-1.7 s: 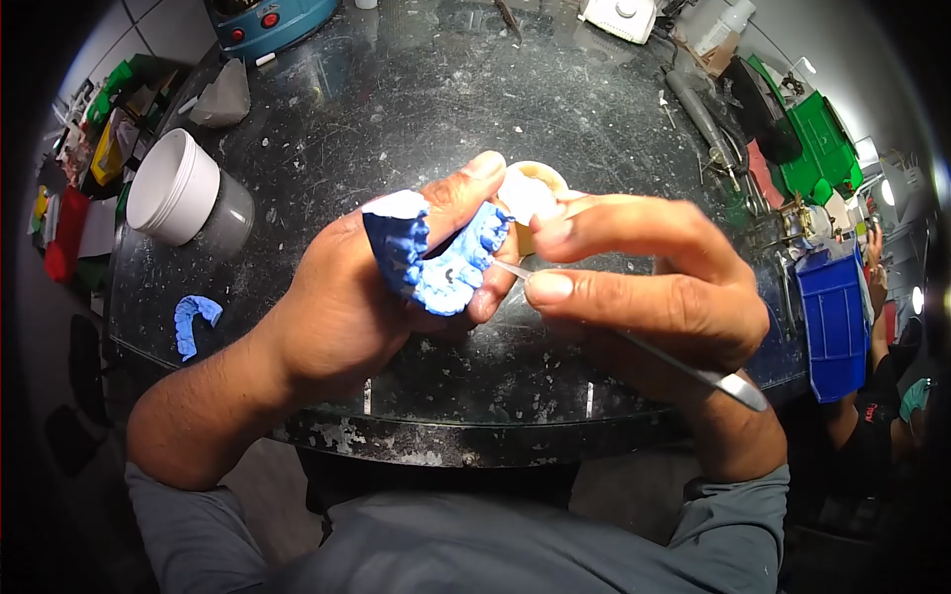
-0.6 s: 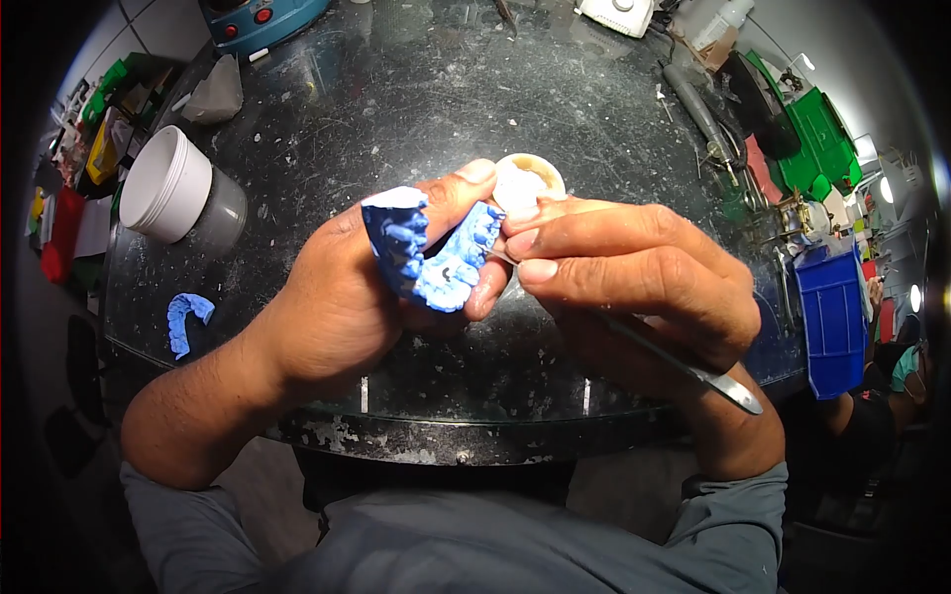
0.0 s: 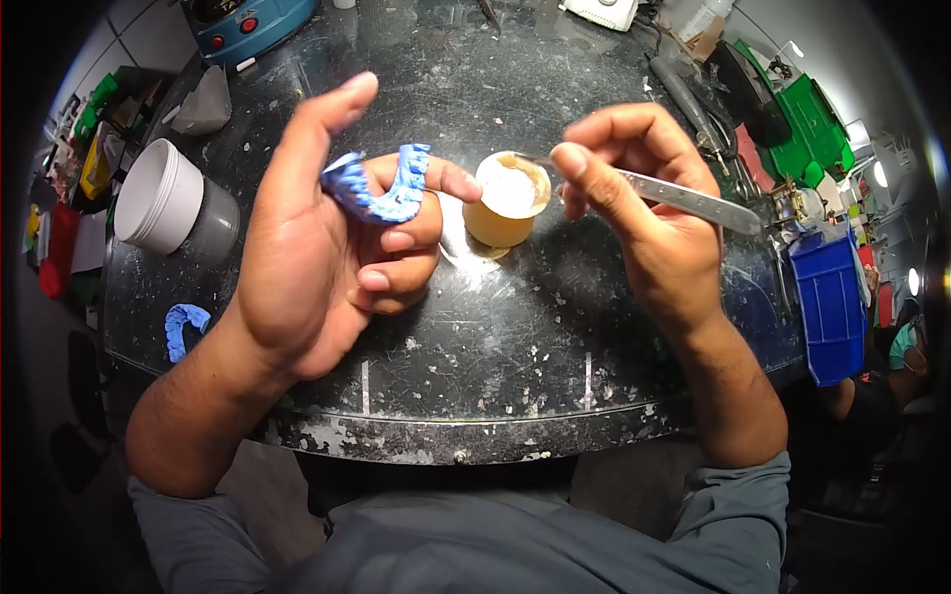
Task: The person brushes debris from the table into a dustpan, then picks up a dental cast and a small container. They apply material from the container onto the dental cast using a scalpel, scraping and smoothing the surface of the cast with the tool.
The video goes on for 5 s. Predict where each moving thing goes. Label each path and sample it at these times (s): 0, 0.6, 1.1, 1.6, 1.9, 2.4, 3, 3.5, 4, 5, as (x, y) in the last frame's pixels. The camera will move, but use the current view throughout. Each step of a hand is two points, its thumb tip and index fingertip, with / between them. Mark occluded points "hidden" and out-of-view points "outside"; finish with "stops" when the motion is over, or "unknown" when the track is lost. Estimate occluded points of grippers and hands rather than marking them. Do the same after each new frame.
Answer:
blue dental cast: (377, 199) (377, 220) (364, 219) (375, 232) (392, 246) (391, 249) (397, 251) (396, 252) (397, 253) (405, 256)
metal scalpel: (646, 187) (638, 186) (628, 182) (591, 271) (577, 293) (576, 296) (581, 295) (589, 295) (592, 293) (564, 308)
left hand: (361, 89)/(460, 189) (344, 84)/(474, 211) (329, 91)/(455, 180) (337, 100)/(442, 185) (348, 103)/(454, 192) (353, 105)/(454, 198) (358, 108)/(464, 201) (368, 126)/(466, 192) (365, 118)/(465, 194) (384, 121)/(407, 73)
right hand: (581, 145)/(570, 143) (562, 162)/(563, 171) (567, 156)/(562, 170) (538, 285)/(550, 217) (526, 279)/(538, 246) (526, 285)/(534, 259) (528, 282)/(534, 257) (530, 285)/(546, 251) (532, 279)/(548, 252) (527, 313)/(529, 265)

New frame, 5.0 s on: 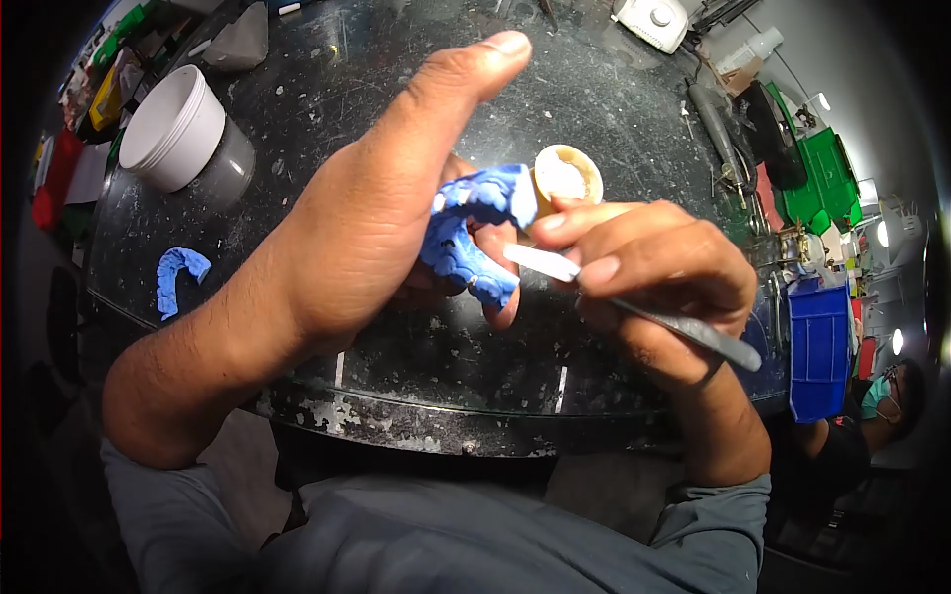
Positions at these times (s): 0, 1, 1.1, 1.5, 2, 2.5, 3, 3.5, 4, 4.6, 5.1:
blue dental cast: (464, 230) (474, 265) (474, 265) (468, 206) (470, 208) (478, 208) (459, 219) (463, 227) (495, 243) (500, 240) (510, 250)
metal scalpel: (636, 307) (613, 316) (613, 317) (669, 280) (656, 299) (653, 296) (660, 282) (639, 274) (650, 261) (648, 265) (650, 284)
left hand: (487, 83)/(494, 45) (553, 106)/(551, 134) (553, 107)/(553, 143) (480, 54)/(543, 235) (448, 45)/(548, 194) (447, 44)/(531, 186) (427, 28)/(518, 212) (458, 39)/(507, 237) (554, 89)/(538, 235) (596, 110)/(549, 228) (626, 140)/(558, 235)
right hand: (595, 308)/(610, 261) (570, 337)/(565, 307) (571, 336)/(565, 308) (637, 277)/(648, 232) (607, 273)/(625, 248) (604, 267)/(622, 246) (613, 266)/(630, 222) (595, 288)/(603, 241) (595, 270)/(598, 237) (594, 273)/(602, 241) (588, 298)/(592, 258)

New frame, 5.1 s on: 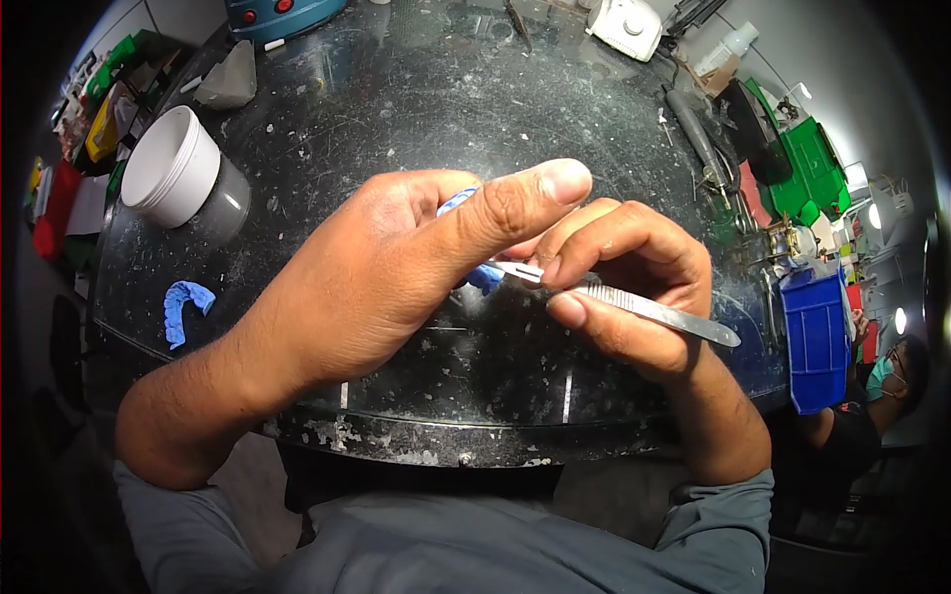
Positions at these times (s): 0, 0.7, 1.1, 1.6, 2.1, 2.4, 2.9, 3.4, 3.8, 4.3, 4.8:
blue dental cast: (481, 276) (484, 280) (484, 281) (484, 282) (456, 242) (454, 225) (472, 233) stops
metal scalpel: (617, 297) (618, 301) (616, 300) (615, 299) (663, 270) (632, 311) (644, 308) stops
left hand: (576, 169)/(528, 258) (580, 182)/(532, 250) (583, 179)/(531, 254) (583, 171)/(531, 261) (469, 97)/(483, 217) (421, 77)/(469, 196) (421, 103)/(471, 196) (414, 101)/(463, 191) (424, 97)/(466, 195) (435, 98)/(466, 200) (436, 100)/(460, 200)

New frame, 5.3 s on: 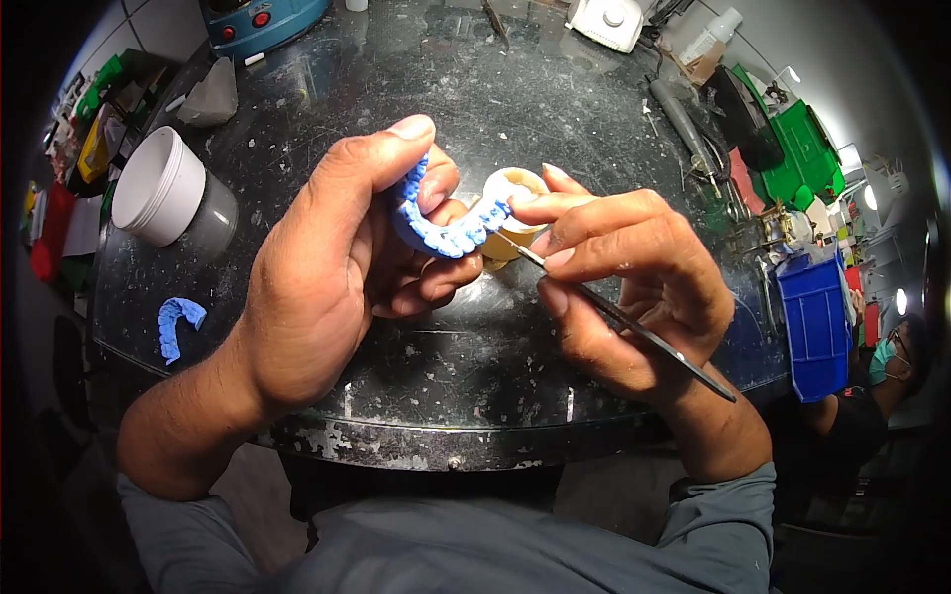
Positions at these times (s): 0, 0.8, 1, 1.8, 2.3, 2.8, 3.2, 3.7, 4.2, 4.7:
metal scalpel: (615, 312) (614, 314) (614, 315) (614, 316) (616, 317) (619, 315) (624, 313) (621, 315) (607, 324) (604, 327)

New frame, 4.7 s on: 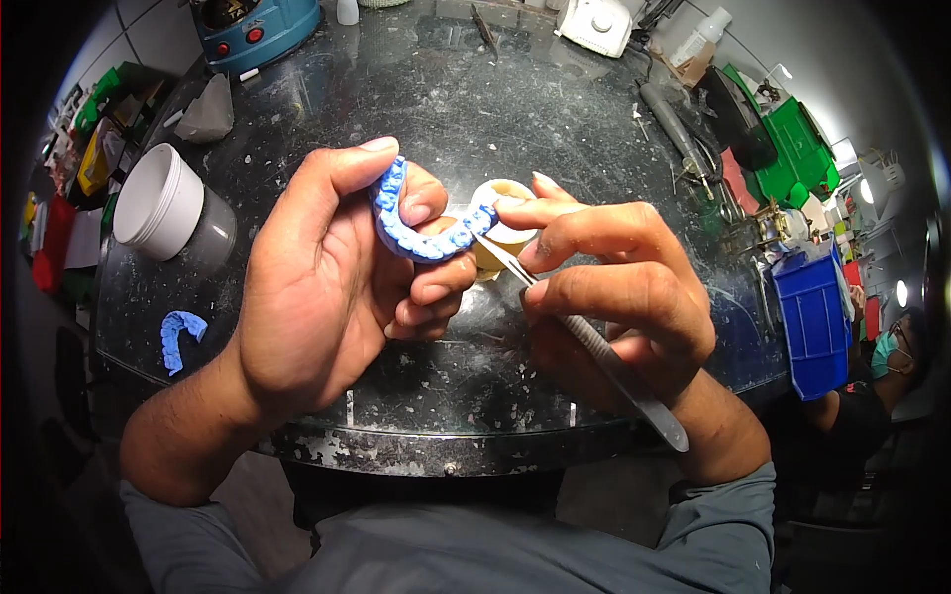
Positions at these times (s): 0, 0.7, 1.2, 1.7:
right hand: (522, 298)/(545, 287) (517, 307)/(538, 282) (538, 298)/(543, 281) (541, 304)/(545, 283)

